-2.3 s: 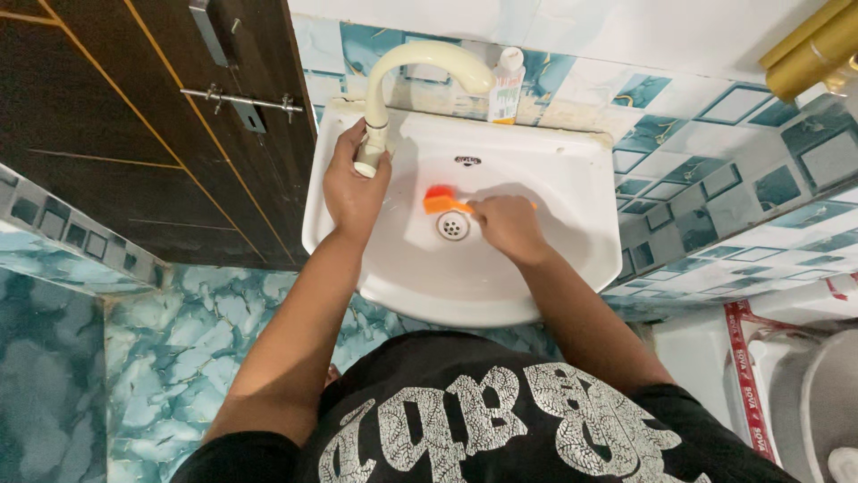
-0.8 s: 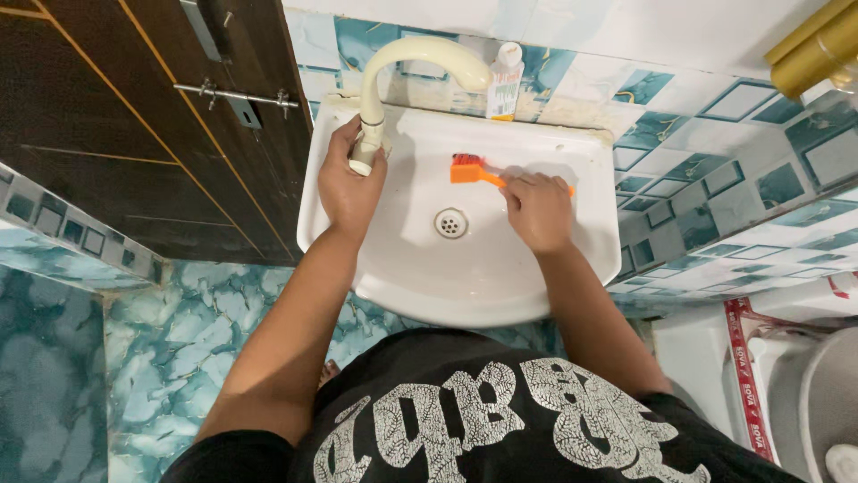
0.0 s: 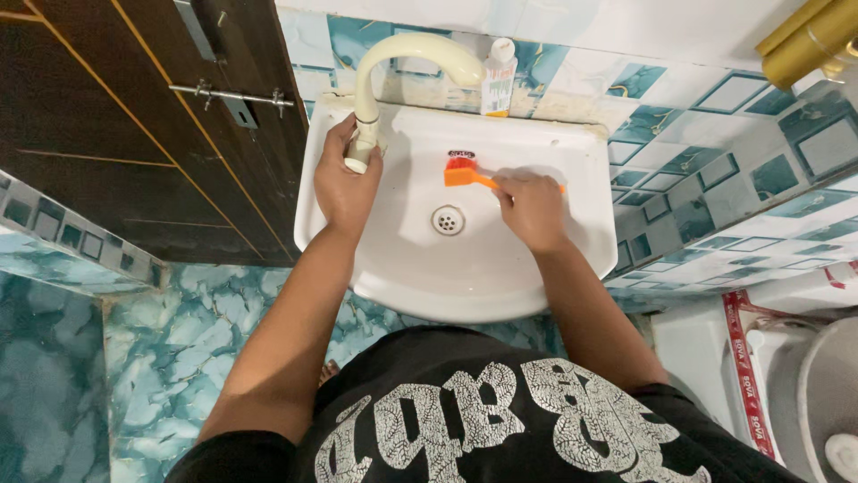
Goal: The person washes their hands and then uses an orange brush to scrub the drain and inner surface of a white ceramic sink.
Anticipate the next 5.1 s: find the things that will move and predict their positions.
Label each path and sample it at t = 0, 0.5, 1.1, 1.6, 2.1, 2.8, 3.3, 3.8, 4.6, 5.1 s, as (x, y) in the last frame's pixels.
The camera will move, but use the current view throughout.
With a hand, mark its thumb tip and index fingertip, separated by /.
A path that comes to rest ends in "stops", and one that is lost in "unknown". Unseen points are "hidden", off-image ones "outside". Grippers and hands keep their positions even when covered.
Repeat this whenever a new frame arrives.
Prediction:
orange scrub brush: (487, 181) (473, 170) (470, 198) (477, 200) (492, 189) (522, 150) (528, 149) (511, 155) (491, 208) (507, 164)
right hand: (497, 190)/(495, 181) (486, 183)/(486, 172) (483, 207)/(481, 197) (486, 200)/(486, 192) (499, 198)/(495, 190) (524, 171)/(527, 158) (528, 172)/(531, 161) (516, 175)/(515, 158) (499, 208)/(491, 193) (514, 176)/(512, 158)

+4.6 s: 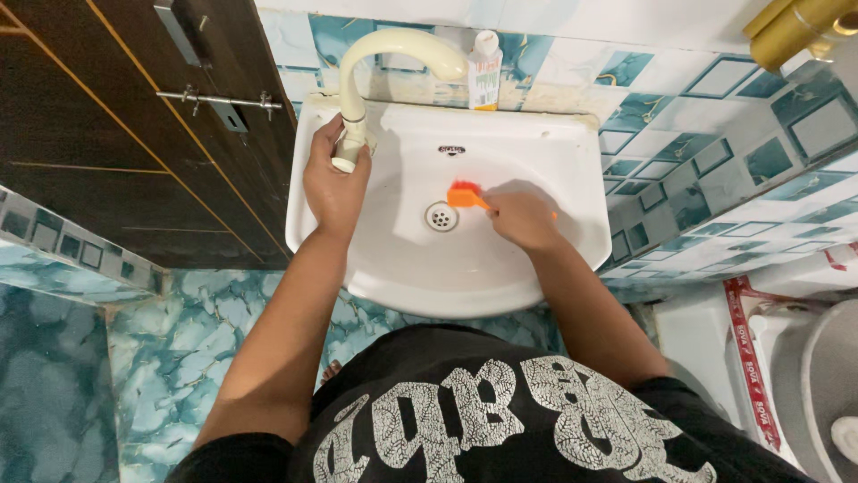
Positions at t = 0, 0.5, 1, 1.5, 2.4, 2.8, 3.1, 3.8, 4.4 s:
orange scrub brush: (483, 204) (496, 159) (485, 164) (483, 167) (477, 169) (478, 167) (474, 191) (469, 202) (469, 180)
right hand: (491, 203)/(482, 189) (503, 171)/(501, 152) (493, 179)/(491, 160) (491, 183)/(488, 164) (486, 186)/(487, 185) (488, 183)/(484, 165) (484, 200)/(475, 186) (475, 203)/(469, 188) (481, 196)/(475, 182)

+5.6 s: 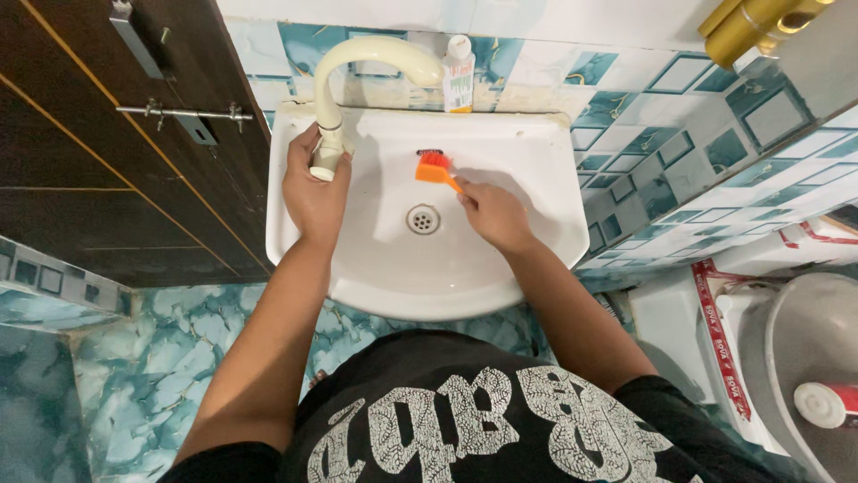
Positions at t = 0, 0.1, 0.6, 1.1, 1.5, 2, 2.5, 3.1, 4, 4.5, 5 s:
orange scrub brush: (453, 184) (452, 196) (451, 166) (454, 188) (459, 207) (455, 187) (461, 159) (464, 166) (465, 163) (491, 157) (561, 189)
right hand: (463, 197)/(460, 181) (459, 201)/(456, 190) (463, 188)/(460, 171) (461, 195)/(457, 181) (461, 205)/(455, 193) (463, 198)/(458, 183) (468, 181)/(465, 162) (468, 181)/(468, 160) (470, 177)/(469, 153) (501, 187)/(501, 153) (567, 204)/(558, 183)

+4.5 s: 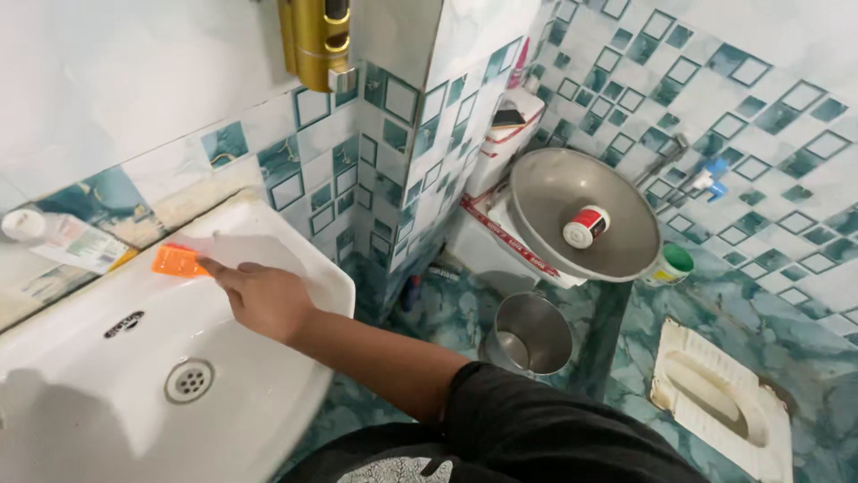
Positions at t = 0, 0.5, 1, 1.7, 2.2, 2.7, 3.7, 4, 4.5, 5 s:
orange scrub brush: (201, 267) (297, 246) (172, 264) (164, 358) (127, 408) (119, 416) (114, 430) (146, 412) (209, 385) (243, 342)
right hand: (235, 286)/(211, 255) (311, 256)/(292, 241) (196, 268)/(164, 255) (177, 361)/(148, 357) (165, 410)/(118, 404) (163, 422)/(125, 411) (166, 420)/(107, 424) (187, 406)/(138, 404) (223, 386)/(206, 373) (250, 353)/(246, 339)

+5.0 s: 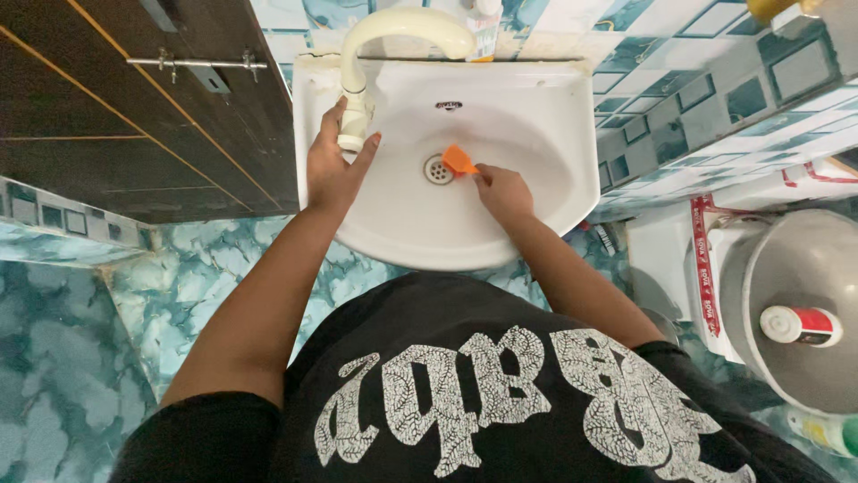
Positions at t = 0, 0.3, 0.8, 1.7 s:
orange scrub brush: (471, 168) (454, 192) (483, 168) (412, 192)
left hand: (377, 137)/(344, 97) (373, 138)/(342, 97) (374, 141)/(345, 102) (349, 123)/(324, 96)
right hand: (472, 179)/(471, 167) (466, 192)/(462, 182) (476, 188)/(474, 176) (425, 195)/(417, 187)

